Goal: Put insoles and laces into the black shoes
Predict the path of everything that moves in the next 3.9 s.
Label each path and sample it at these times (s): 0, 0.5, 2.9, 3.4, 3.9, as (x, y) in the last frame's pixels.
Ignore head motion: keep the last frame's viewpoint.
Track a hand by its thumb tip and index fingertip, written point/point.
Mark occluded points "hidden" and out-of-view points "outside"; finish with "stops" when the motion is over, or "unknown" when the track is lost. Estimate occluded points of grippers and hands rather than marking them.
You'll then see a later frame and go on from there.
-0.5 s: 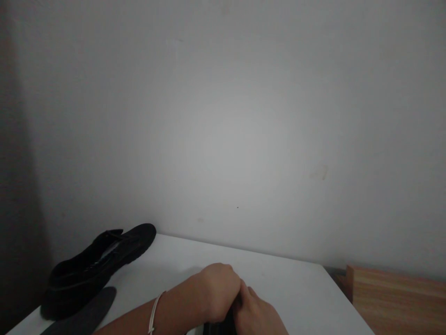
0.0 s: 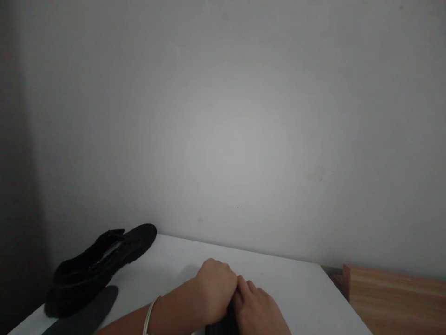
black shoelace: (254, 301) (260, 287) hidden hidden (250, 327)
black leather shoe: (227, 321) (231, 315) (231, 315) (232, 313) (232, 312)
left hand: (224, 299)/(225, 298) (246, 246)/(251, 260) unknown
right hand: (245, 303)/(228, 297) (291, 255)/(286, 258) unknown

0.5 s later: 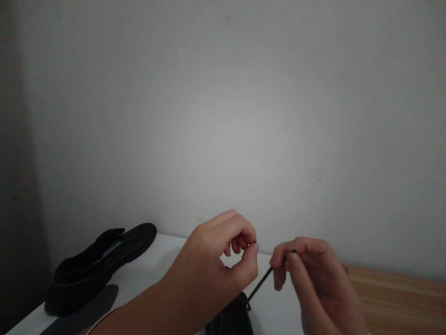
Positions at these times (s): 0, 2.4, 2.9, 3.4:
black shoelace: (259, 284) hidden hidden (249, 325)
black leather shoe: (231, 319) (231, 319) (232, 315) (232, 309)

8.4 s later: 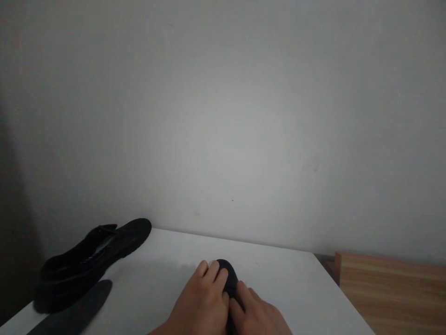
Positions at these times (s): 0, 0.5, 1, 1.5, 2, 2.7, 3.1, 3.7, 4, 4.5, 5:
black shoelace: hidden hidden (243, 305) (232, 303) (229, 300) (240, 310) (240, 307) (225, 297) (222, 287) (230, 294) (229, 298)
black leather shoe: (231, 298) (228, 312) (223, 305) (226, 303) (225, 303) (225, 301) (225, 305) (225, 305) (225, 305) (225, 305) (223, 301)
left hand: (232, 309)/(224, 302) (228, 291)/(231, 298) (220, 268)/(216, 274) (212, 320)/(206, 318) (227, 319)/outside (223, 299)/(216, 321) (249, 320)/outside (227, 283)/(226, 284) (221, 279)/(220, 272) (204, 260)/(203, 272) (206, 277)/(205, 285)
right hand: (237, 310)/(228, 306) (243, 302)/(233, 303) (268, 266)/(265, 274) (246, 311)/(250, 333) (245, 334)/outside (249, 308)/(248, 330) (244, 321)/outside (235, 297)/(235, 289) (224, 294)/(223, 283) (281, 256)/(268, 253) (261, 304)/(241, 282)

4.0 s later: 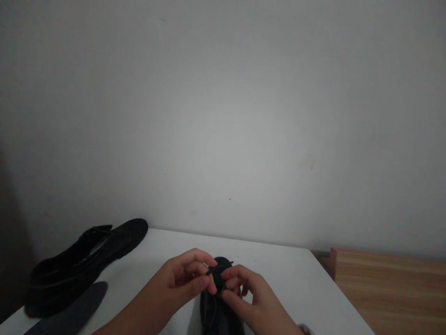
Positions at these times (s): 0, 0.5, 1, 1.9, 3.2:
black shoelace: (219, 285) (227, 291) (226, 296) stops
black leather shoe: (221, 306) (221, 306) (220, 298) (222, 300) (228, 296)
left hand: (217, 277)/(217, 270) (201, 258)/(200, 271) (203, 276)/(203, 283) (202, 300)/(201, 312) (221, 306)/(221, 312)
right hand: (221, 291)/(221, 281) (278, 252)/(265, 250) (258, 300)/(238, 280) (249, 315)/(242, 322) unknown

